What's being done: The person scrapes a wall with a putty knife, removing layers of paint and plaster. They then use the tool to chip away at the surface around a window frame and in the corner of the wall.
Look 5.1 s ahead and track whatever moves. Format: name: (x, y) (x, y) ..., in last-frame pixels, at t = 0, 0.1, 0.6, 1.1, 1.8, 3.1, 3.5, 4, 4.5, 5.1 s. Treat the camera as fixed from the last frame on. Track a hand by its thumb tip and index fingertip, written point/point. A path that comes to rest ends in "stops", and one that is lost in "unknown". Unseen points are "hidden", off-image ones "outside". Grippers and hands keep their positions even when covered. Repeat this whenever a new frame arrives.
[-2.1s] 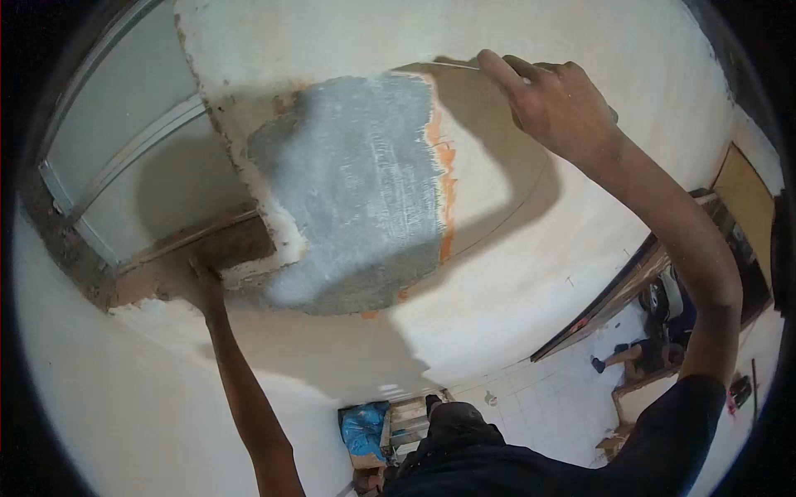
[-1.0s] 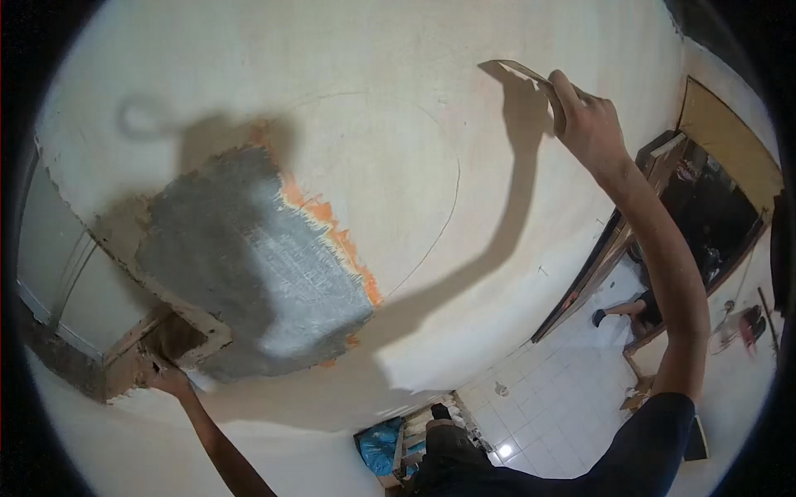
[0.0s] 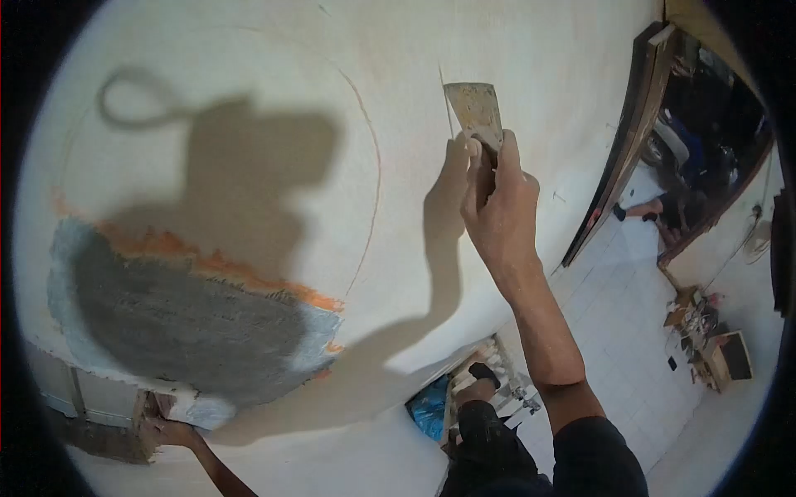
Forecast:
putty knife with green handle: (485, 140) (486, 177) (484, 202) (467, 219) (482, 257) (452, 300) (399, 341) (353, 378) (323, 399) (258, 443)
right hand: (472, 155)/(487, 154) (473, 185)/(485, 185) (478, 214)/(487, 190) (445, 207)/(457, 203) (472, 259)/(484, 251) (453, 280)/(451, 287) (400, 321)/(402, 329) (352, 365)/(352, 367) (320, 390)/(323, 388) (249, 436)/(255, 435)

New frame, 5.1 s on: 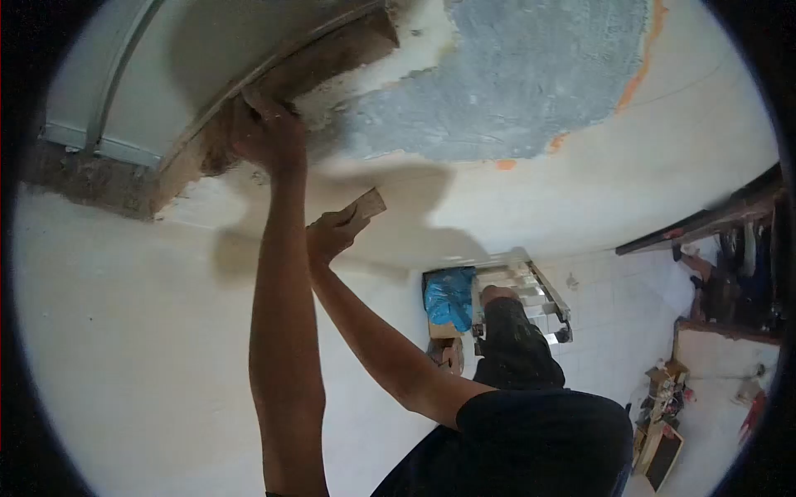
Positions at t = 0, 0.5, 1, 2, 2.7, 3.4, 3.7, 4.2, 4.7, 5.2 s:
putty knife with green handle: (352, 215) (264, 258) (329, 246) (283, 221) (312, 227) (330, 227) (337, 224) (530, 275) (474, 292) (340, 222)
left hand: (253, 86)/(258, 93) (260, 87)/(264, 100) (286, 267)/(269, 271) (467, 428)/(474, 427) (465, 438)/(473, 438) (463, 427)/(471, 427) (470, 424)/(479, 423) (469, 422)/(478, 423) (420, 378)/(425, 377) (472, 409)/(480, 409)
right hand: (350, 200)/(351, 205) (344, 244)/(343, 244) (346, 253)/(342, 237) (276, 225)/(275, 205) (310, 233)/(309, 214) (331, 233)/(321, 218) (337, 232)/(332, 219) (516, 281)/(526, 266) (467, 293)/(469, 284) (338, 234)/(336, 223)

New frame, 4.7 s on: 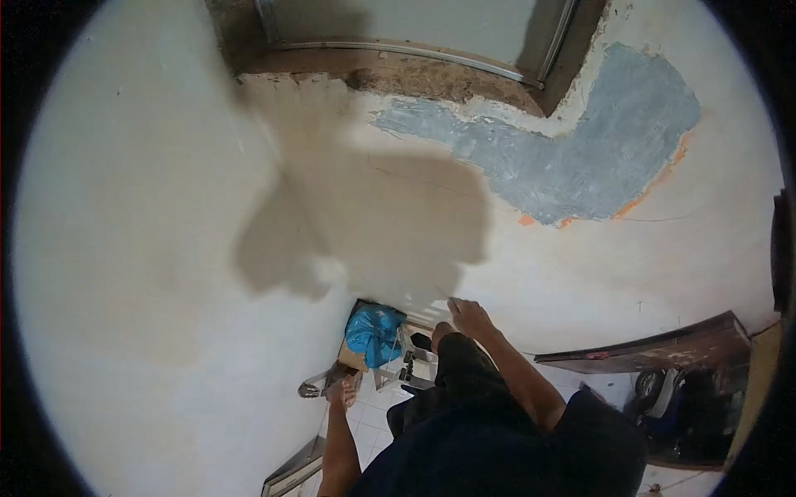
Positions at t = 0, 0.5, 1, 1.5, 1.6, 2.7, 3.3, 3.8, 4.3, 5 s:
putty knife with green handle: (454, 307) (394, 193) (419, 201) (568, 309) (565, 337) (564, 243) (556, 236) (559, 235) (531, 228) (555, 235)
left hand: (344, 378)/(347, 380) (382, 427)/(387, 431) (373, 418)/(377, 422) (367, 400)/(372, 402) (373, 409)/(377, 412) (386, 421)/(372, 422) (383, 392)/(386, 403) (385, 399)/(386, 404) (379, 389)/(381, 395) (380, 393)/(380, 399)
right hand: (451, 304)/(450, 300) (388, 201)/(388, 192) (414, 207)/(419, 203) (563, 309)/(566, 304) (560, 336)/(562, 335) (564, 248)/(567, 251) (552, 238)/(556, 236) (557, 239)/(562, 239) (528, 229)/(531, 229) (551, 238)/(553, 236)

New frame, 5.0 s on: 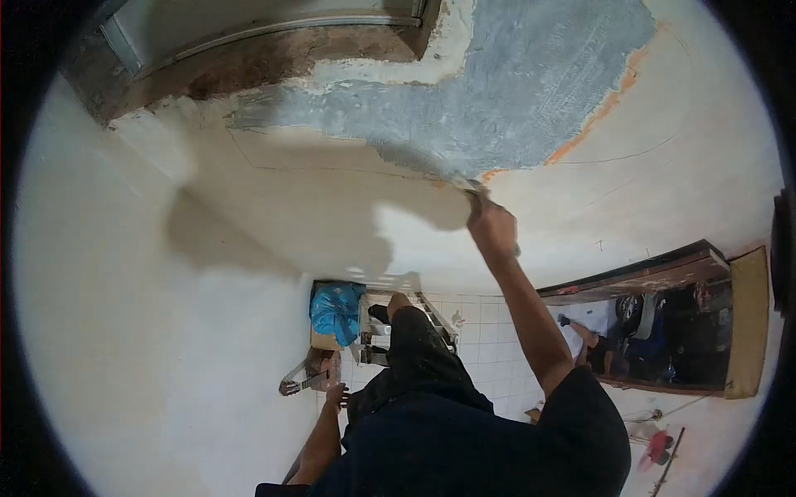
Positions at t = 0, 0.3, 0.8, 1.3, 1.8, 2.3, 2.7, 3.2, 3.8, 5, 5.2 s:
putty knife with green handle: (478, 194) (475, 193) (423, 188) (443, 191) (443, 190) (412, 188) (414, 178) (443, 184) (396, 181) (405, 307) (380, 301)
left hand: (344, 382)/(348, 388) (335, 366)/(340, 374) (338, 386)/(343, 392) (338, 376)/(344, 379) (337, 379)/(343, 384) (341, 385)/(347, 390) (333, 367)/(338, 372) (332, 359)/(336, 364) (322, 359)/(331, 363) (383, 323)/(392, 319) (373, 316)/(382, 307)
right hand: (473, 198)/(477, 195) (469, 199)/(473, 197) (418, 188)/(429, 191) (436, 197)/(445, 200) (437, 195)/(446, 190) (408, 188)/(416, 187) (411, 182)/(422, 186) (432, 187)/(441, 192) (388, 185)/(399, 190) (402, 287)/(394, 295) (375, 294)/(373, 293)

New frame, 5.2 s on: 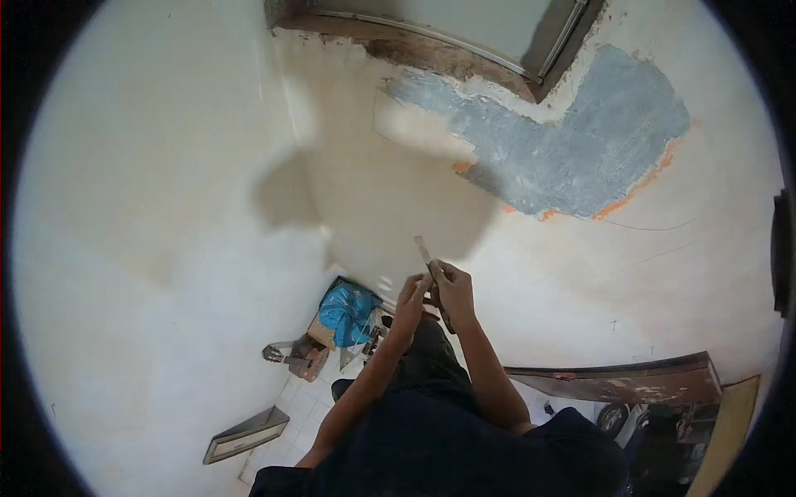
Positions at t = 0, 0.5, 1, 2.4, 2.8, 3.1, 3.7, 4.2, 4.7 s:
putty knife with green handle: (433, 273) (423, 320) (445, 288) (483, 171) (481, 173) (497, 185) (476, 163) (466, 156) (483, 169)
left hand: (427, 278)/(433, 278) (417, 313)/(420, 316) (437, 272)/(441, 275) (472, 173)/(489, 171) (473, 179)/(487, 178) (517, 207)/(515, 195) (469, 168)/(482, 167) (484, 177)/(497, 180) (487, 178)/(506, 176)
right hand: (434, 264)/(429, 266) (422, 317)/(419, 322) (443, 278)/(438, 276) (483, 176)/(489, 176) (480, 181)/(489, 182) (496, 186)/(504, 185) (474, 170)/(483, 171) (470, 166)/(477, 171) (485, 176)/(490, 180)

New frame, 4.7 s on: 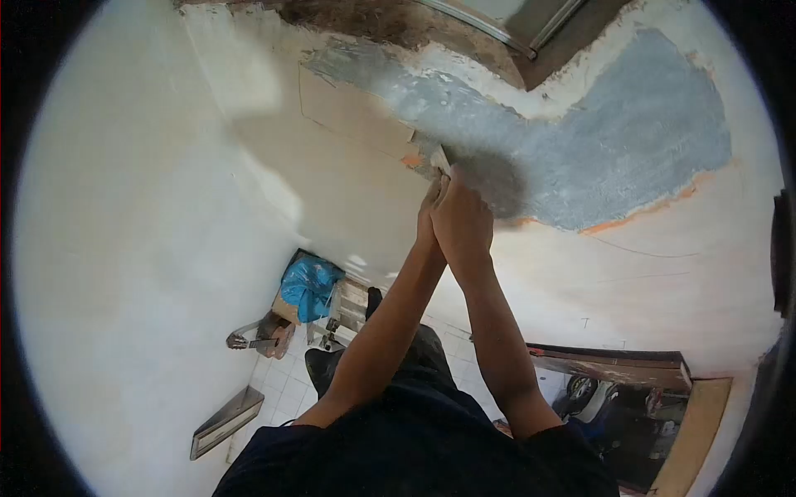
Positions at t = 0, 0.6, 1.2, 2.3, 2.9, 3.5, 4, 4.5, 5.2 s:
putty knife with green handle: (443, 170) (433, 176) (437, 174) (405, 171) (427, 183) (405, 172) (438, 187) (418, 162) (406, 154)
left hand: (447, 182)/(474, 180) (422, 178)/(447, 176) (447, 187)/(458, 190) (394, 168)/(408, 174) (418, 182)/(438, 184) (400, 169)/(416, 180) (435, 183)/(449, 191) (409, 160)/(425, 169) (404, 157)/(426, 169)
right hand: (444, 181)/(451, 183) (428, 186)/(439, 184) (434, 184)/(445, 180) (401, 175)/(411, 181) (426, 190)/(432, 194) (399, 178)/(411, 173) (435, 195)/(441, 199) (416, 167)/(426, 169) (404, 163)/(414, 164)

